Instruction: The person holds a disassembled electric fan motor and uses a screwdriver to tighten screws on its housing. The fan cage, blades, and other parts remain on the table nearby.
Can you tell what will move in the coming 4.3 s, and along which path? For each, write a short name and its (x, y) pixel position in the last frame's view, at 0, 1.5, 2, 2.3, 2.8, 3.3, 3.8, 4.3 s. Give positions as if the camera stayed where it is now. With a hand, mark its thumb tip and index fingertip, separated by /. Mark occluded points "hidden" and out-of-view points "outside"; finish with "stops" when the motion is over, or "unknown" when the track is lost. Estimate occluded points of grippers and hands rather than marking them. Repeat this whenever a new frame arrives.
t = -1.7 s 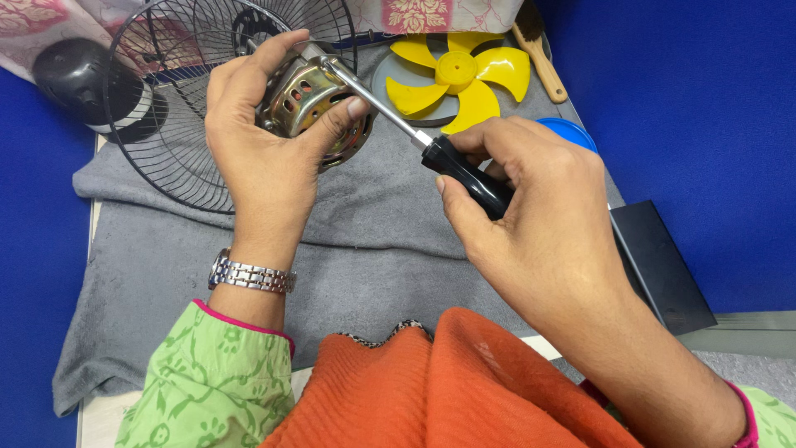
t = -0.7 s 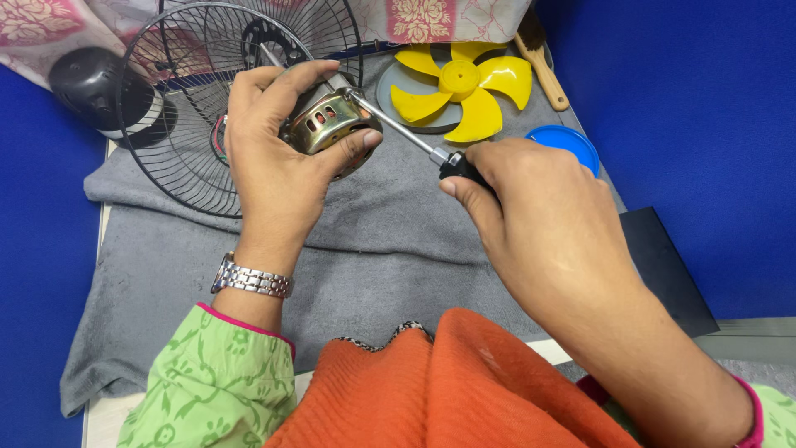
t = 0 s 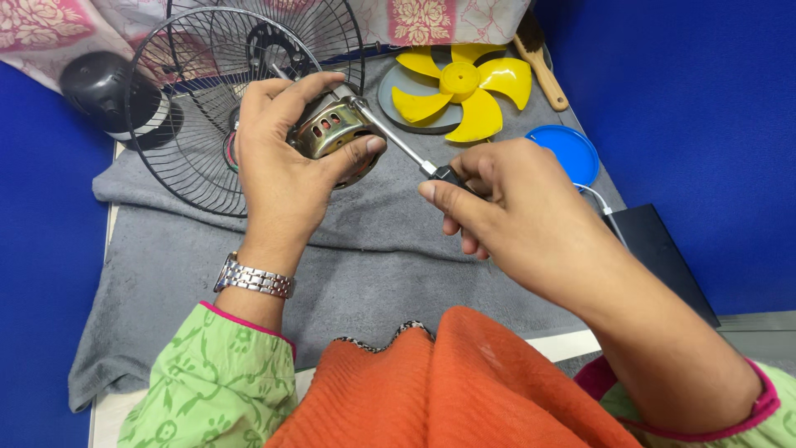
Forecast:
metal fan motor: (328, 129) (303, 118) (302, 121) (302, 119) (306, 117) (295, 106) stops
large black-handled screwdriver: (443, 177) (420, 168) (413, 170) (418, 172) (420, 172) (412, 169) (423, 157) (413, 173)
left hand: (382, 150)/(335, 80) (346, 119)/(290, 64) (352, 122)/(293, 74) (351, 128)/(295, 73) (359, 137)/(305, 72) (355, 122)/(288, 58) (357, 126)/(296, 59) (354, 132)/(297, 61)
right hand: (425, 192)/(443, 218) (418, 198)/(401, 132) (414, 198)/(393, 132) (420, 197)/(398, 134) (424, 189)/(404, 135) (406, 209)/(410, 164) (423, 183)/(425, 131) (420, 172)/(399, 185)

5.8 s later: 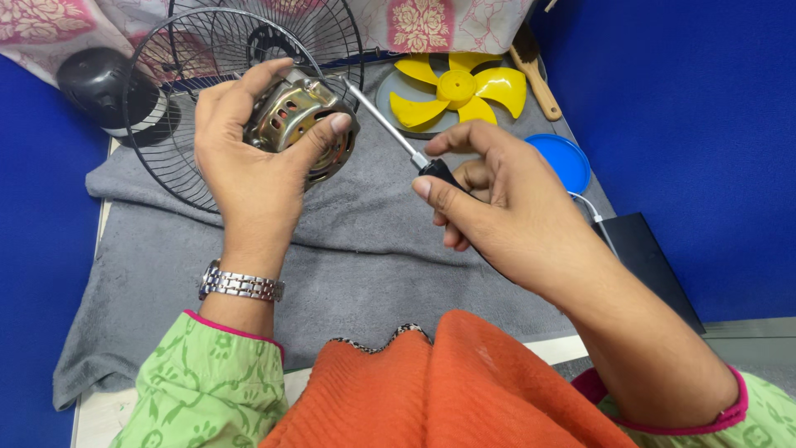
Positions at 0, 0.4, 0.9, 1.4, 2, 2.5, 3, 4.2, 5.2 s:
metal fan motor: (300, 122) (297, 116) (297, 119) (295, 118) (295, 113) (298, 125) (332, 113) (309, 119) (296, 120)
large black-handled screwdriver: (433, 172) (423, 166) (414, 166) (416, 170) (416, 176) (400, 173) (403, 121) (424, 157) (390, 179)
left hand: (340, 123)/(287, 68) (337, 122)/(284, 68) (342, 125)/(286, 70) (353, 130)/(289, 71) (356, 141)/(302, 65) (348, 120)/(289, 63) (306, 90)/(290, 52) (348, 121)/(292, 64) (340, 134)/(285, 71)
right hand: (417, 182)/(419, 162) (409, 187)/(402, 133) (402, 186)/(395, 132) (400, 185)/(391, 131) (408, 179)/(387, 151) (393, 169)/(366, 160) (333, 154)/(359, 102) (426, 177)/(393, 108) (392, 200)/(346, 131)

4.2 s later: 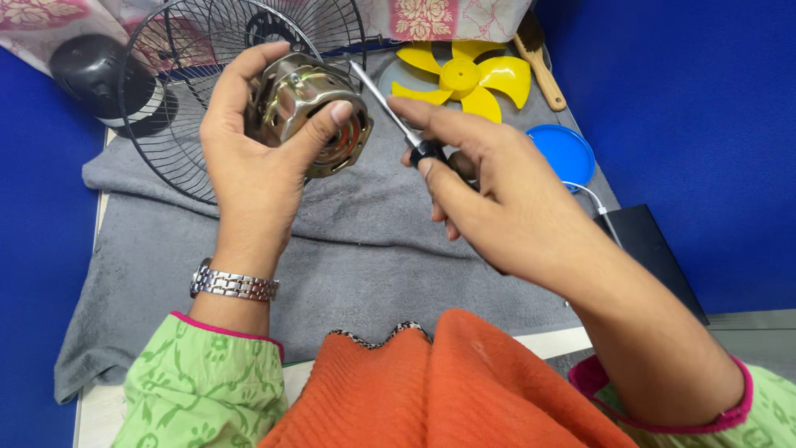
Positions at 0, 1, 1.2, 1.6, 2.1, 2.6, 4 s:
metal fan motor: (306, 109) (292, 111) (292, 110) (290, 110) (290, 110) (291, 109) (299, 118)
large black-handled screwdriver: (425, 151) (390, 174) (390, 176) (391, 178) (392, 177) (392, 176) (402, 175)
left hand: (346, 112)/(288, 51) (338, 125)/(281, 58) (338, 124)/(281, 57) (339, 124)/(283, 56) (335, 128)/(280, 56) (338, 123)/(286, 55) (347, 137)/(299, 62)
right hand: (427, 172)/(393, 98) (392, 196)/(344, 122) (394, 199)/(345, 127) (390, 197)/(357, 148) (391, 197)/(360, 144) (389, 199)/(371, 144) (385, 192)/(397, 157)

